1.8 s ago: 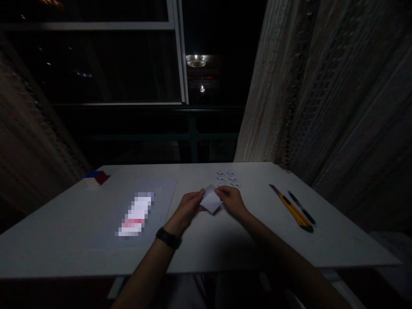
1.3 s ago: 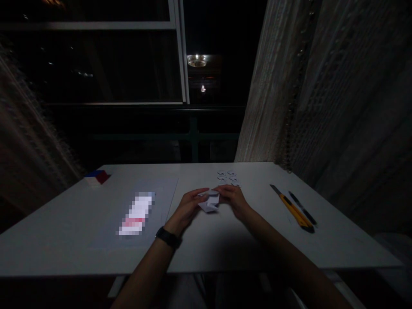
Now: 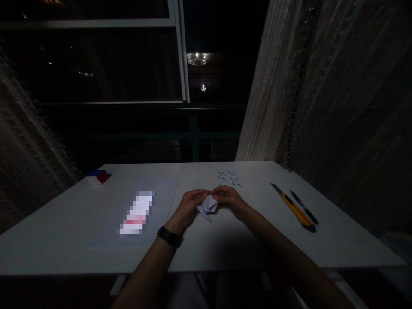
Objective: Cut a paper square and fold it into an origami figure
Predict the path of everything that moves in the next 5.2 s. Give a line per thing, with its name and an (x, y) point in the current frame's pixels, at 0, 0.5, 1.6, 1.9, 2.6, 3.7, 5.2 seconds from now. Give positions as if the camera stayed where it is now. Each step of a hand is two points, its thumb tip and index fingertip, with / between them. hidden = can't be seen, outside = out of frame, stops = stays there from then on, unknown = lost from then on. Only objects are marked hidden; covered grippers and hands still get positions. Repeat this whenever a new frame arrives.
right hand: (215, 198)/(212, 195) (213, 203)/(209, 194) (213, 204)/(209, 195) (213, 203)/(209, 196) (213, 203)/(210, 196) (210, 207)/(208, 195) (215, 203)/(210, 199)

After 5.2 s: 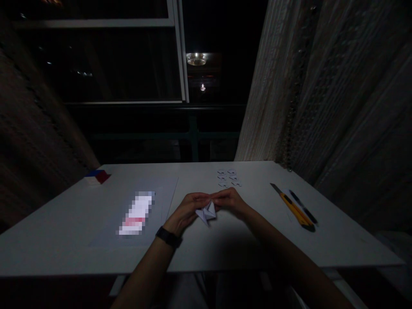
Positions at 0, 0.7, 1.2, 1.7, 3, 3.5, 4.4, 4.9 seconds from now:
folded white paper: (207, 212) (204, 208) (205, 208) (207, 207) (212, 202) (209, 200) (211, 200) (209, 205)
left hand: (210, 202)/(211, 198) (208, 197)/(206, 193) (209, 196)/(206, 194) (210, 198)/(208, 194) (209, 196)/(211, 191) (208, 196)/(207, 190) (210, 195)/(211, 194) (210, 196)/(208, 194)
right hand: (215, 203)/(209, 199) (211, 199)/(210, 199) (207, 201)/(209, 202) (209, 203)/(205, 200) (212, 197)/(213, 196) (211, 198)/(212, 196) (216, 194)/(215, 195) (214, 198)/(213, 201)

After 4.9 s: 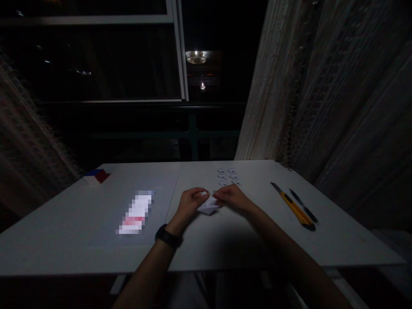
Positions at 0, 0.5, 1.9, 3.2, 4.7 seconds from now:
left hand: (210, 195)/(208, 194) (207, 193)/(208, 192) (207, 196)/(207, 198) (210, 196)/(208, 200) (210, 200)/(211, 202)
right hand: (214, 197)/(213, 200) (213, 199)/(213, 196) (211, 206)/(212, 199) (211, 199)/(213, 202) (212, 202)/(215, 200)

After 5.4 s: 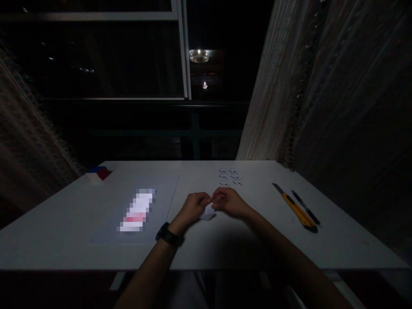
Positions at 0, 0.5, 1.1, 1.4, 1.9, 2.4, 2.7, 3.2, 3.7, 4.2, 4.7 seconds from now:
left hand: (211, 200)/(212, 204) (210, 197)/(207, 201) (212, 201)/(209, 201) (212, 199)/(209, 202) (211, 196)/(211, 199) (209, 194)/(210, 196) (211, 195)/(212, 197) (208, 194)/(209, 198) stops
right hand: (212, 208)/(213, 201) (213, 206)/(214, 201) (213, 204)/(215, 205) (212, 203)/(215, 204) (211, 200)/(213, 201) stops

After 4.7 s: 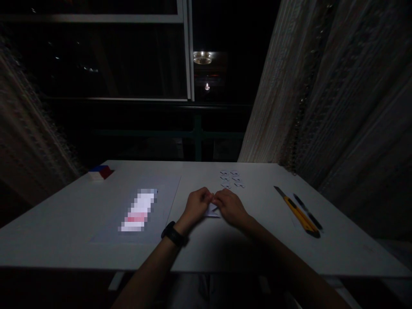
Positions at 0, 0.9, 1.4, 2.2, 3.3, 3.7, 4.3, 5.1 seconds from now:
folded white paper: (212, 210) (211, 213) (209, 209) (212, 209) (212, 212) (210, 211) (210, 211) (206, 203)
left hand: (212, 196)/(211, 201) (211, 198)/(209, 202) (210, 195)/(207, 200) (212, 197)/(212, 197) (212, 197)/(210, 202) (212, 196)/(210, 202) (211, 196)/(209, 201) (205, 190)/(204, 195)
right hand: (213, 200)/(214, 204) (213, 202)/(217, 209) (213, 201)/(215, 206) (214, 201)/(214, 202) (214, 202)/(217, 205) (213, 203)/(213, 205) (214, 204)/(215, 209) (217, 210)/(210, 193)

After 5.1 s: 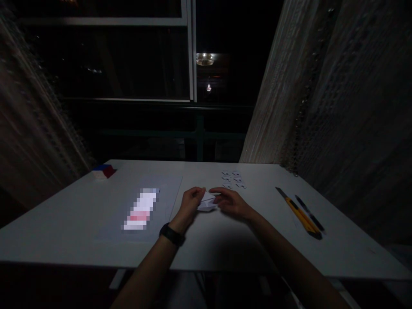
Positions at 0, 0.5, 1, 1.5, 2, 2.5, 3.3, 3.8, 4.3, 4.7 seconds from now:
folded white paper: (207, 202) (211, 203) (212, 200) (215, 201) (215, 195) (213, 201) (214, 199) (216, 196) (216, 199) (215, 199)
left hand: (207, 190)/(206, 195) (212, 193)/(211, 189) (211, 199)/(210, 193) (212, 202)/(214, 196) (217, 203)/(213, 190) (212, 197)/(213, 199) (209, 195)/(211, 199) (213, 196)/(214, 195) (213, 198)/(213, 205) (214, 199)/(215, 204)
right hand: (218, 209)/(211, 192) (215, 200)/(215, 198) (217, 212)/(212, 199) (218, 202)/(217, 200) (218, 197)/(219, 193) (214, 202)/(216, 201) (214, 199)/(215, 197) (219, 194)/(222, 197) stops

